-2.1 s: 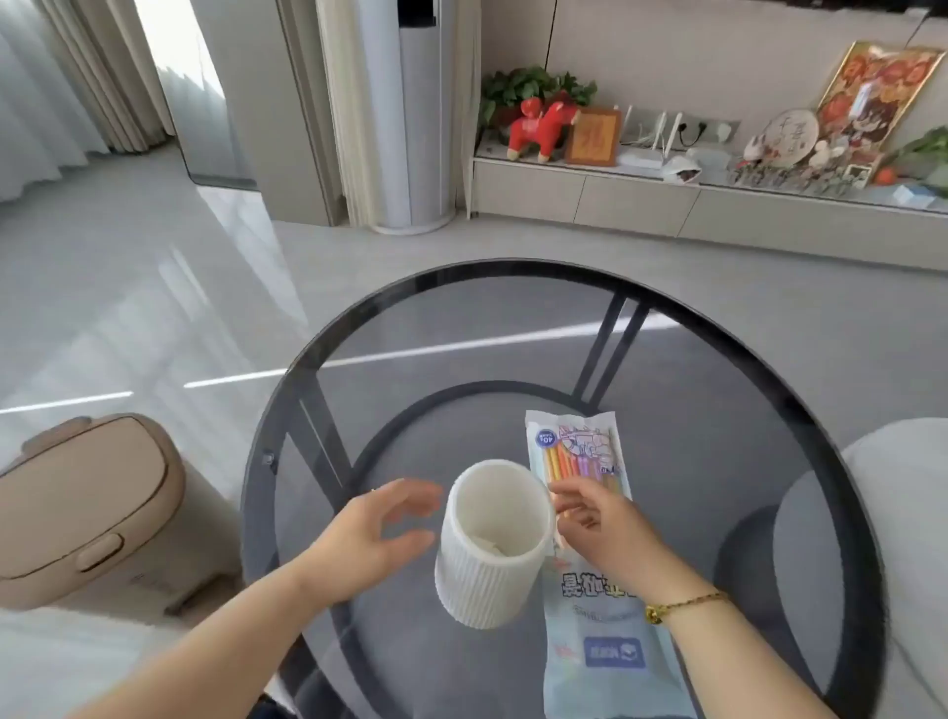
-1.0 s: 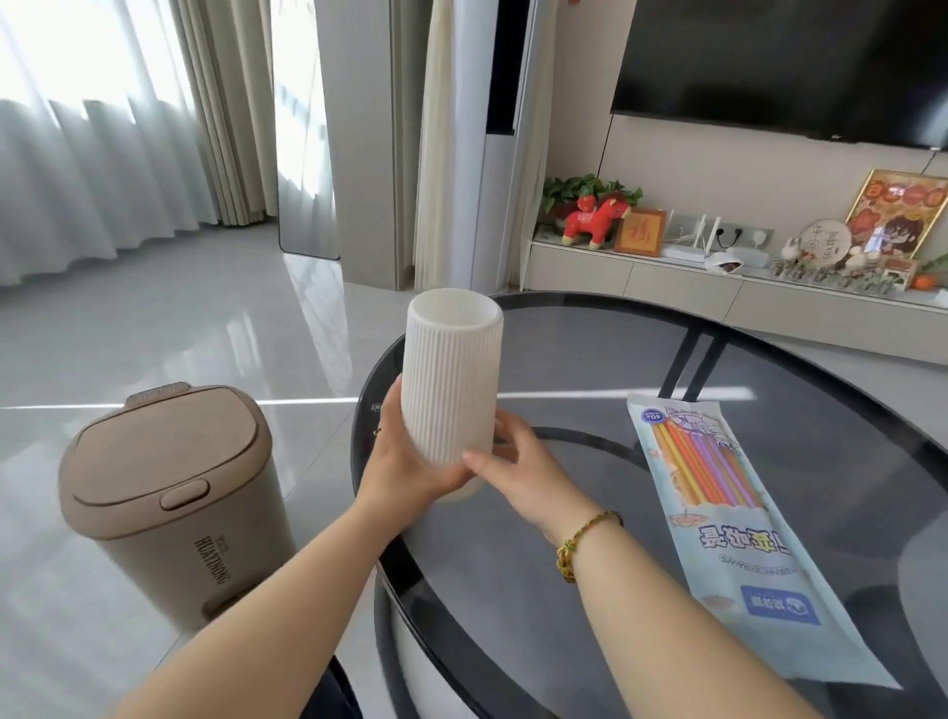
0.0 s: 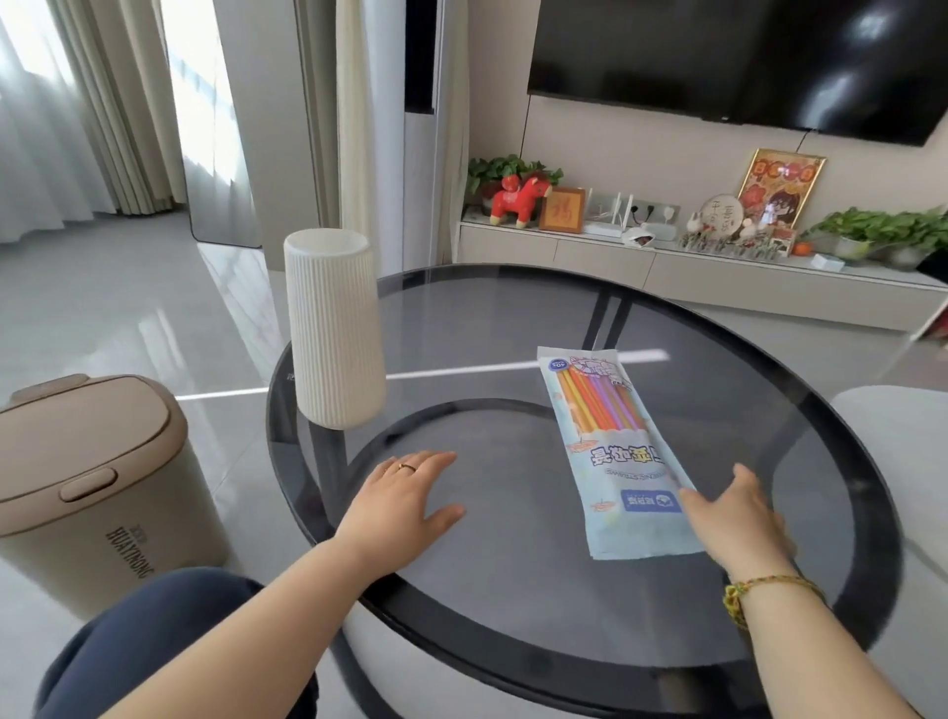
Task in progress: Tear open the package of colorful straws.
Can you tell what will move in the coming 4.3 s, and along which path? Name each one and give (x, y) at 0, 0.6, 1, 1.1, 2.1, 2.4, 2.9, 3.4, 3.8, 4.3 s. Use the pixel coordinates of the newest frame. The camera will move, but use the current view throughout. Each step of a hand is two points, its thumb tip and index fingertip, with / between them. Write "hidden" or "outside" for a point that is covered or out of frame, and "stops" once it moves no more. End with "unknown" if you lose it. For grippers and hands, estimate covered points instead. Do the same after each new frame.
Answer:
light blue straw package: (615, 445) (557, 392) (532, 384) (529, 385) (531, 388) (528, 382) stops
left hand: (466, 494)/(455, 435) (506, 477)/(514, 416) (480, 454)/(481, 458) (474, 440)/(474, 453) (522, 466)/(522, 431) (513, 466)/(518, 431) (505, 470)/(514, 437) (501, 465)/(510, 438) (503, 464)/(513, 442) (504, 464)/(514, 447)
right hand: (681, 486)/(731, 464) (562, 442)/(572, 421) (539, 434)/(547, 394) (533, 429)/(545, 389) (531, 453)/(510, 443) (509, 453)/(504, 445) (514, 466)/(501, 463) (509, 458)/(498, 465) (513, 458)/(499, 464) (509, 461)/(501, 471)

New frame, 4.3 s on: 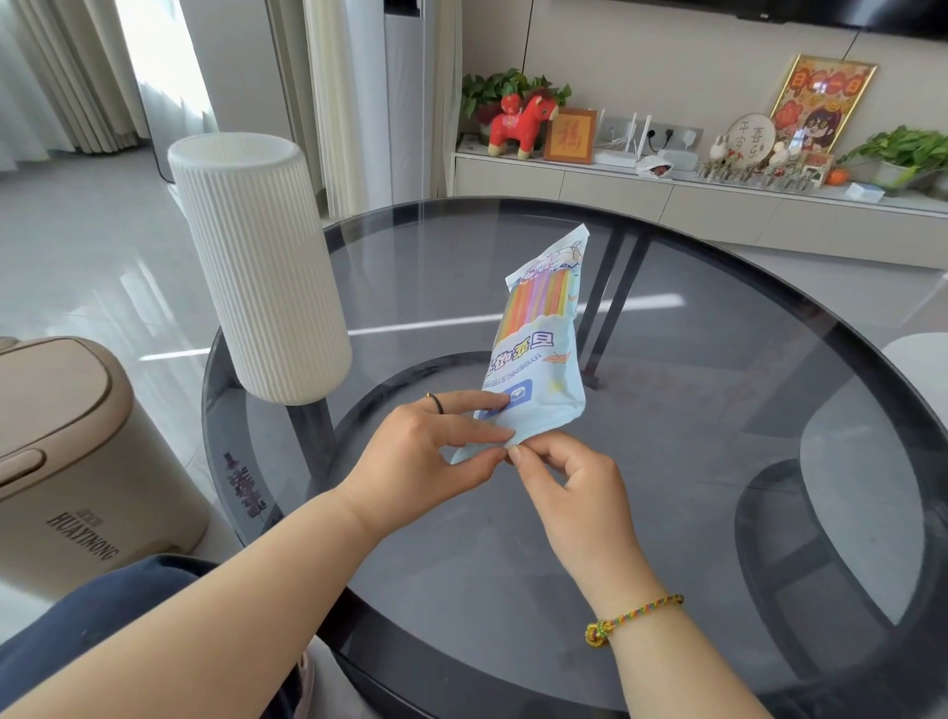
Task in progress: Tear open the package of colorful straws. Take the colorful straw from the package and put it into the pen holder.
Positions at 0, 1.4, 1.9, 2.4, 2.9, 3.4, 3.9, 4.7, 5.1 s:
light blue straw package: (535, 341) (516, 340) (522, 352) (513, 342) (472, 297) (473, 278) (456, 349) (466, 354) (482, 352)
bunch of yellow, orange and green straws: hidden hidden hidden hidden hidden hidden hidden (526, 475) (542, 508)
left hand: (497, 452)/(510, 430) (450, 374)/(450, 379) (494, 410)/(490, 418) (445, 330)/(521, 366) (508, 330)/(515, 318) (531, 343)/(506, 293) (501, 394)/(514, 381) (507, 388)/(518, 380) (512, 392)/(529, 384)
right hand: (503, 447)/(492, 464) (519, 450)/(527, 492) (551, 445)/(547, 361) (586, 445)/(569, 385) (597, 435)/(575, 412) (602, 419)/(568, 419) (557, 419)/(578, 394) (513, 453)/(516, 501) (588, 455)/(503, 499)

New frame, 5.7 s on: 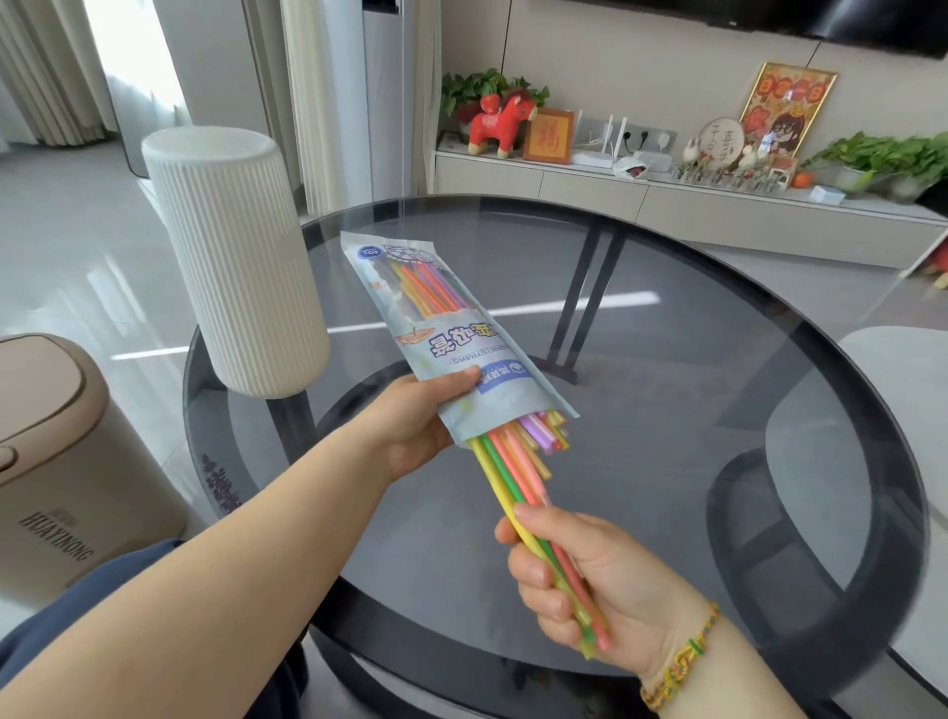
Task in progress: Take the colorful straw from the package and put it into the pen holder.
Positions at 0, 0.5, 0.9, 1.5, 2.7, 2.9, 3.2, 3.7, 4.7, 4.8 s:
light blue straw package: (449, 336) (438, 355) (426, 353) (424, 342) (248, 260) stops
bunch of yellow, orange and green straws: (533, 526) (544, 527) (550, 505) (603, 467) (429, 317) (402, 296) (395, 284) (375, 294) outside outside
left hand: (485, 377)/(497, 367) (455, 376)/(473, 386) (503, 484)/(522, 395) (497, 437)/(501, 370) (440, 350)/(447, 366) (422, 336)/(402, 370) (419, 362)/(414, 389) (421, 390)/(403, 390) (236, 269)/(156, 198) (267, 267)/(147, 163)
right hand: (514, 516)/(491, 542) (490, 512)/(508, 529) (496, 530)/(535, 522) (648, 526)/(690, 522) (445, 186)/(354, 133) (315, 193)/(413, 69) (310, 206)/(307, 211) (274, 251)/(272, 255) outside outside

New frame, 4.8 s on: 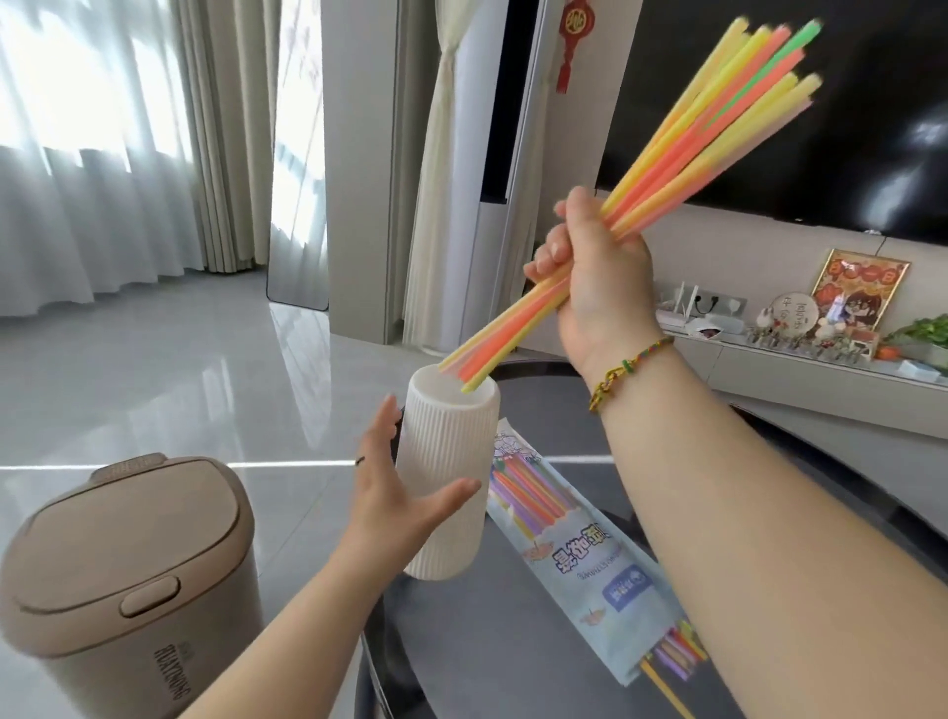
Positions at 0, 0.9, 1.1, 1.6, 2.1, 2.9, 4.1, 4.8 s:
light blue straw package: (575, 546) (575, 546) (575, 546) (575, 546) (610, 573) (604, 540) (594, 533) (588, 529)
bunch of yellow, orange and green straws: (622, 218) (435, 358) (436, 361) (441, 373) stops
bunch of mostly purple and pink straws: hidden hidden hidden hidden hidden (646, 608) (693, 653) (689, 657)
left hand: (474, 482)/(398, 392) (481, 467)/(421, 387) (468, 497)/(411, 416) (543, 646)/(556, 592) (613, 636)/(618, 577) (629, 617)/(632, 556) (626, 614)/(622, 554) (625, 615)/(618, 553)
right hand: (561, 190)/(554, 212) (400, 321)/(422, 298) (433, 317)/(451, 293) (592, 497)/(612, 453) (641, 651)/(682, 613) (672, 621)/(678, 596) (697, 675)/(734, 670) (707, 693)/(721, 705)

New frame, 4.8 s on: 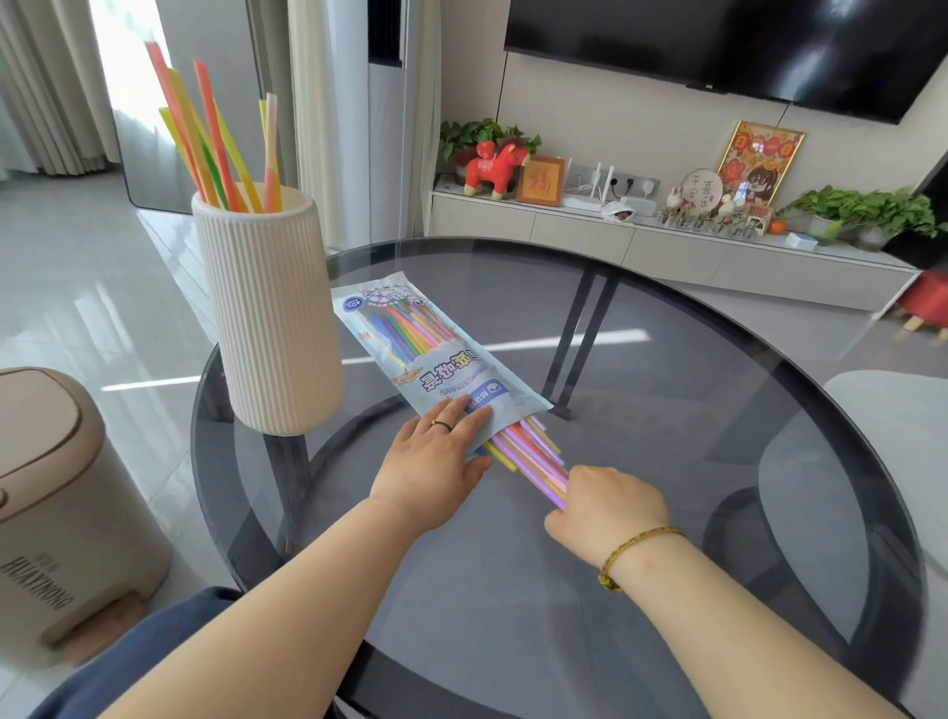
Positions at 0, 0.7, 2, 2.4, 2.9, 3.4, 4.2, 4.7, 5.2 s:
light blue straw package: (438, 363) (435, 364) (294, 298) stops
bunch of mostly purple and pink straws: (545, 471) (708, 451) (458, 323) (451, 332) (427, 253) (434, 16) (291, 118) (279, 165) (281, 188)
left hand: (491, 447)/(487, 394) (489, 452)/(488, 396) (462, 426)/(457, 436) (460, 469)/(450, 471) (407, 423)/(399, 426) (159, 205)/(150, 159) (207, 170)/(241, 163) (214, 173)/(245, 164) (188, 253)/(172, 203)
right hand: (559, 499)/(570, 505) (746, 431)/(709, 434) (389, 303)/(394, 293) (395, 321)/(389, 324) (340, 309)/(339, 326) (360, 70)/(344, 98) (244, 138)/(245, 141) (239, 154)/(265, 160) (339, 188)/(368, 183)

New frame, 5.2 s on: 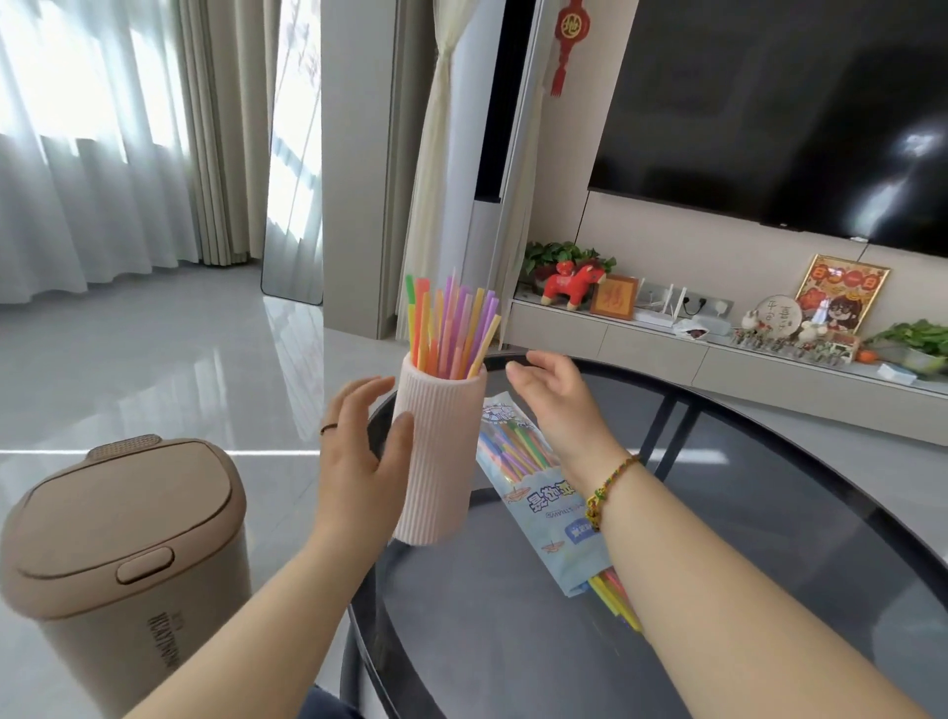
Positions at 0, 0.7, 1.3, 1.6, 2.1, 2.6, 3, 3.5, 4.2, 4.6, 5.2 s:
light blue straw package: (544, 494) (565, 496) (563, 496) (565, 497) (566, 499) (568, 497) (570, 503) (556, 490) stops
bunch of yellow, orange, blue and purple straws: hidden (621, 584) (608, 570) (638, 611) (629, 597) (645, 606) (709, 626) (832, 533) (646, 482) (628, 466) (603, 499)
left hand: (403, 407)/(397, 371) (575, 582)/(574, 530) (569, 578)/(572, 537) (571, 581)/(573, 538) (573, 583)/(572, 541) (570, 582)/(574, 538) (572, 586)/(573, 541) (533, 556)/(551, 514) (647, 522)/(651, 555) (631, 543)/(638, 558) (605, 572)/(588, 591)
right hand: (504, 360)/(517, 349) (597, 591)/(626, 566) (629, 566)/(621, 550) (689, 645)/(679, 634) (625, 626)/(652, 616) (651, 650)/(675, 662) (787, 688)/(792, 710) (846, 518)/(820, 522) (723, 439)/(677, 351) (581, 429)/(596, 433) (573, 427)/(582, 439)

